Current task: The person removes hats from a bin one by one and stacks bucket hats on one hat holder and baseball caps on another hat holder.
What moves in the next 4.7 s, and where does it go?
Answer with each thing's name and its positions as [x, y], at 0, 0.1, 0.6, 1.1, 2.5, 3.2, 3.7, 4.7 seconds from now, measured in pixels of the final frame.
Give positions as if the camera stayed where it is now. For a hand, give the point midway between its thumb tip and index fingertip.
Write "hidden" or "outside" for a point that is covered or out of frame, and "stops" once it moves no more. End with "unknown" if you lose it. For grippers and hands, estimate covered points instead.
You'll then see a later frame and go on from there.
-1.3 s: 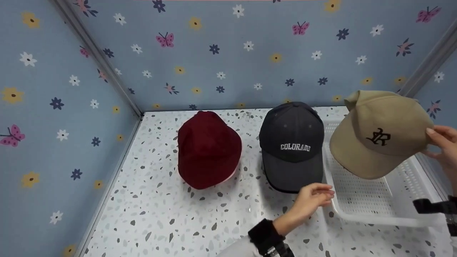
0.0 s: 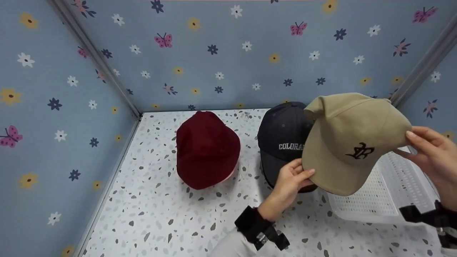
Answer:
khaki baseball cap with black R logo: [355, 142] [353, 142] [341, 134] [326, 118] [310, 110] [312, 92] [310, 82] [297, 116]
left hand: [308, 162] [307, 163] [298, 159] [287, 148] [275, 133] [257, 82] [252, 65] [253, 96]
right hand: [396, 129] [395, 128] [392, 125] [375, 131] [330, 138] [339, 120] [336, 112] [322, 142]

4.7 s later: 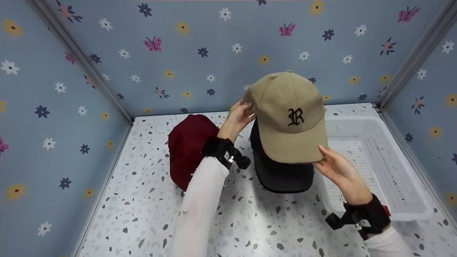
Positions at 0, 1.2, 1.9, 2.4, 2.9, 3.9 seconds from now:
khaki baseball cap with black R logo: [288, 116] [287, 134] [285, 140] stops
left hand: [244, 97] [250, 119] [249, 123] [249, 124] [250, 123] [248, 130]
right hand: [313, 142] [308, 159] [306, 165] [321, 122] [306, 118] [305, 129]

